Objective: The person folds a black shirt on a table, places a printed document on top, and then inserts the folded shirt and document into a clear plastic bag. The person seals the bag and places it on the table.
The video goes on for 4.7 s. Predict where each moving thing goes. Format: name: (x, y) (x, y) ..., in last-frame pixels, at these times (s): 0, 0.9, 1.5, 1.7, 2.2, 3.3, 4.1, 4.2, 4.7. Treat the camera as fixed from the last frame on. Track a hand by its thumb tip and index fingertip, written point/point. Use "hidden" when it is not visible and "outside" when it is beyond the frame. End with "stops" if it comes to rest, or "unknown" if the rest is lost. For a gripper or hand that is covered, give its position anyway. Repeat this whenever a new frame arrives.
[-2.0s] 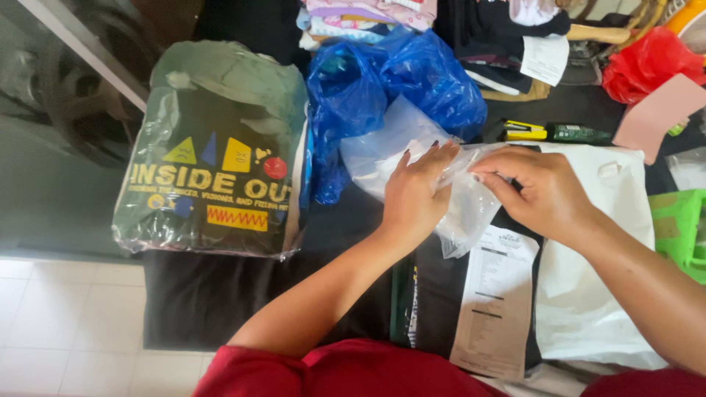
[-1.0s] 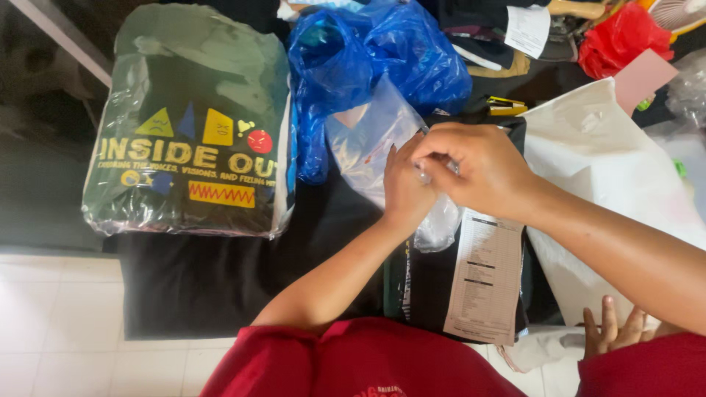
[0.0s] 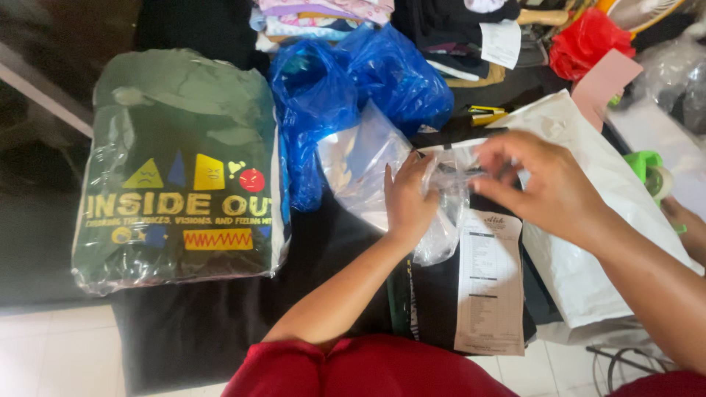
pack of clear plastic bags: (381, 176) (699, 144) (612, 188) (614, 191) (613, 188) (596, 191) (614, 213) (604, 206) (606, 257)
single clear plastic bag: hidden hidden hidden hidden hidden outside (619, 338) (596, 337) (603, 349)
left hand: (433, 188)/(432, 155) (680, 135)/outside (597, 241)/(616, 210) (600, 254)/(604, 209) (598, 255)/(597, 210) (578, 226)/(588, 205) (566, 238)/(550, 215) (558, 233)/(535, 213) (649, 364)/(661, 333)
right hand: (474, 191)/(476, 159) outside (644, 238)/(637, 233) (642, 238)/(634, 233) (632, 252)/(627, 245) outside (690, 282)/(642, 283) (644, 263)/(598, 271) (633, 316)/(614, 310)

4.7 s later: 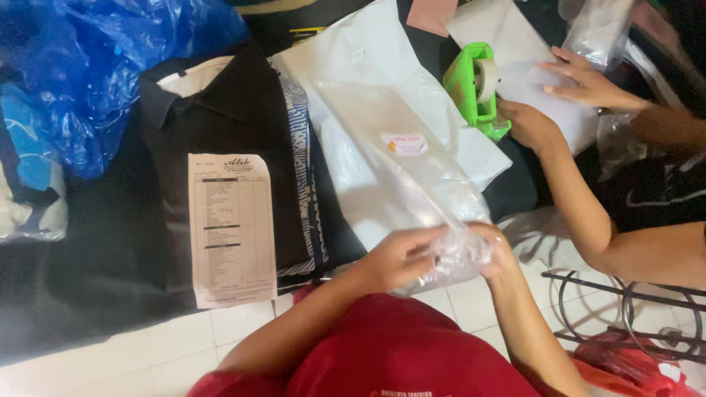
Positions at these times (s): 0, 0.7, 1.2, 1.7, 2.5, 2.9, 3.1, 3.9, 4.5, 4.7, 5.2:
pack of clear plastic bags: (406, 165) (546, 308) (518, 229) (431, 183) (428, 195) stops
single clear plastic bag: (447, 262) (478, 278) (501, 289) (419, 241) (466, 260) (419, 250) (380, 260) (297, 354) (222, 351) (215, 360) (233, 331)
stack of folded shirts with black polo on top: (229, 174) (229, 174) (229, 174) (229, 174) (229, 174) (229, 174) (229, 174) (219, 177) (200, 202) stops
white plastic shopping bag: (381, 121) (379, 108) (373, 109) (380, 106) (383, 95) (374, 124) stops
left hand: (429, 266)/(444, 233) (406, 160)/(410, 137) (358, 176)/(365, 140) (417, 201)/(429, 176) (406, 192)/(393, 149) (415, 231)/(404, 183) (382, 257)/(379, 223) (293, 353)/(303, 330) (210, 335)/(214, 320) (225, 334)/(215, 324) (160, 363)/(160, 351)
right hand: (472, 224)/(459, 221) (612, 327)/(610, 311) (511, 249)/(509, 239) (411, 179)/(409, 170) (473, 217)/(461, 219) (453, 225)/(445, 204) (383, 244)/(371, 219) (218, 272)/(190, 216) (201, 293)/(195, 267) (205, 353)/(201, 330) (323, 283)/(320, 291)

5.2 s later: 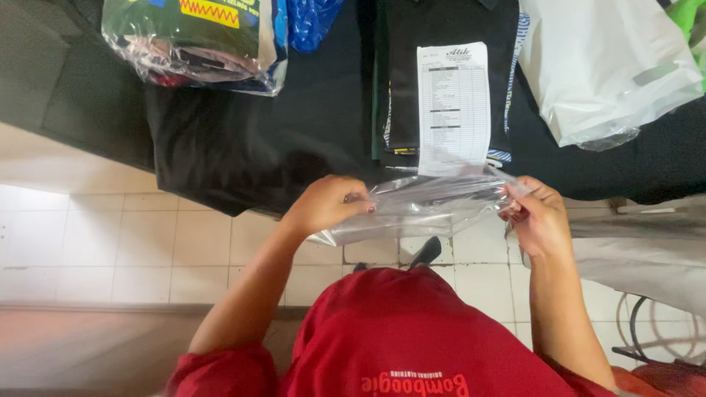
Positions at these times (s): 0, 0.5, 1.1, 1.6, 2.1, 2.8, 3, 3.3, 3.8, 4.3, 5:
single clear plastic bag: (425, 204) (460, 205) (440, 233) (413, 236) (408, 236) (396, 241) (398, 247) (392, 246) (403, 238) (424, 234) (436, 195)
left hand: (370, 208)/(365, 202) (356, 207)/(355, 201) (387, 203)/(370, 208) (400, 225)/(400, 222) (393, 219)/(390, 215) (365, 223)/(369, 224) (373, 248)/(376, 246) (370, 264)/(362, 228) (353, 214)/(358, 215) (360, 205)/(357, 208) (380, 167)/(380, 178)
right hand: (513, 184)/(508, 191) (563, 187)/(553, 198) (500, 237)/(520, 204) (450, 225)/(447, 220) (450, 221)/(454, 224) (423, 217)/(424, 215) (436, 222)/(433, 220) (428, 249)/(425, 237) (463, 225)/(464, 220) (500, 212)/(500, 215) (504, 164)/(506, 161)

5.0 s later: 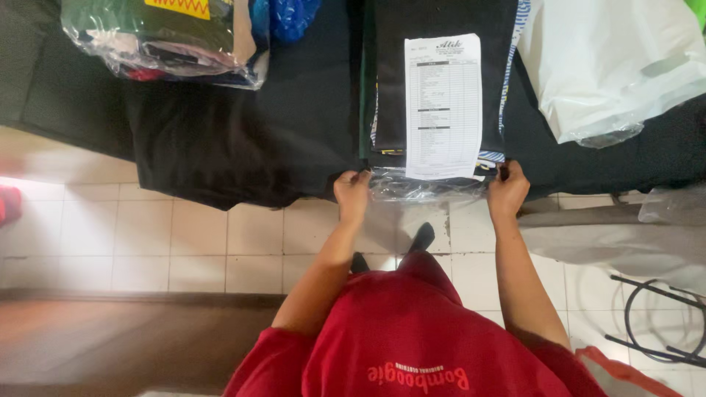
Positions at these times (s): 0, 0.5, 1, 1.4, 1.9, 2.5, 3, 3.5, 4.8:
stack of folded shirts with black polo on top: (437, 77) (437, 77) (444, 57) (442, 65) (449, 53) (443, 59) (444, 68) (442, 72) (443, 61)
printed paper receipt: (443, 107) (443, 107) (440, 101) (439, 105) (461, 83) (458, 85) (455, 91) stops
left hand: (370, 163)/(370, 174) (359, 138)/(364, 143) (364, 108)/(375, 112) (372, 109)/(379, 115) (381, 98)/(412, 115) (375, 120)/(403, 128) (369, 128)/(392, 138) (360, 149)/(366, 134) (360, 113)/(372, 118)
right hand: (500, 160)/(502, 158) (496, 142)/(497, 132) (494, 108)/(490, 113) (488, 145)/(472, 137) (494, 131)/(474, 137) (495, 138)/(476, 145) (508, 148)/(496, 138) (477, 169)/(482, 146) (502, 146)/(502, 147)

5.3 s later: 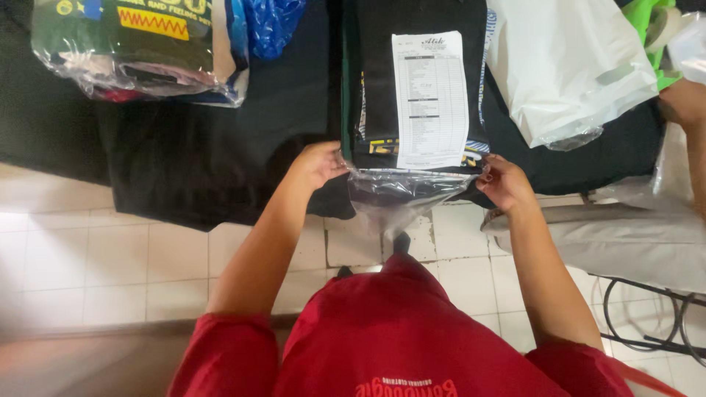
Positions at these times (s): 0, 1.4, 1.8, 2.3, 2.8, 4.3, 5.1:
single clear plastic bag: (406, 196) (390, 193) (388, 191) (399, 178) (415, 164) (404, 156) (406, 156)
printed paper receipt: (430, 100) (430, 89) (427, 95) (434, 95) (424, 108) (423, 103) (409, 110)
left hand: (348, 134)/(354, 138) (363, 151)/(364, 143) (365, 142)/(378, 124) (391, 137)/(406, 123) (396, 124)/(408, 117) (356, 94)/(356, 100) (500, 83)/(505, 74)
right hand: (481, 146)/(481, 147) (402, 133)/(399, 110) (408, 146)/(402, 117) (440, 139)/(436, 128) (468, 139)/(469, 136) (409, 98)/(397, 72) (476, 136)/(475, 127)

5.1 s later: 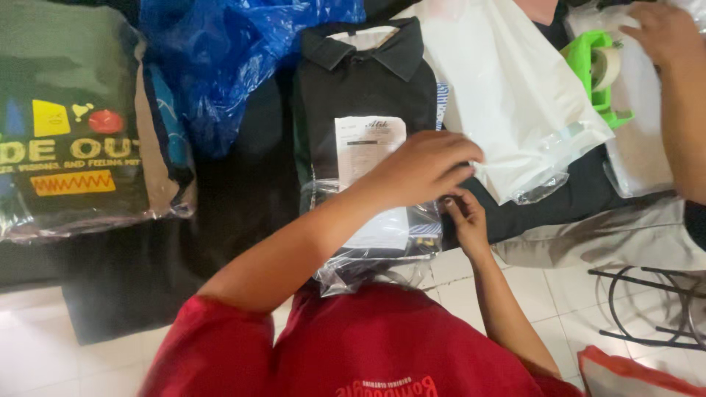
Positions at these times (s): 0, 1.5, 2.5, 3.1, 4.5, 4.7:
single clear plastic bag: (375, 237) (350, 242) (366, 232) (356, 238) (262, 234) (271, 229)
stack of folded shirts with black polo on top: (370, 141) (362, 154) (372, 148) (364, 148) (346, 183) (349, 193)
printed paper receipt: (372, 182) (349, 194) (381, 196) (344, 186) (287, 190) (292, 191)
left hand: (454, 166)/(457, 156) (327, 151)/(329, 136) (306, 202)/(304, 195) (322, 155)/(323, 152) (333, 119)/(324, 128) (370, 119)/(362, 103)
right hand: (444, 198)/(441, 189) (410, 192)/(410, 179) (298, 182)/(298, 183) (333, 162)/(314, 137) (366, 254)/(358, 249) (428, 285)/(402, 272)

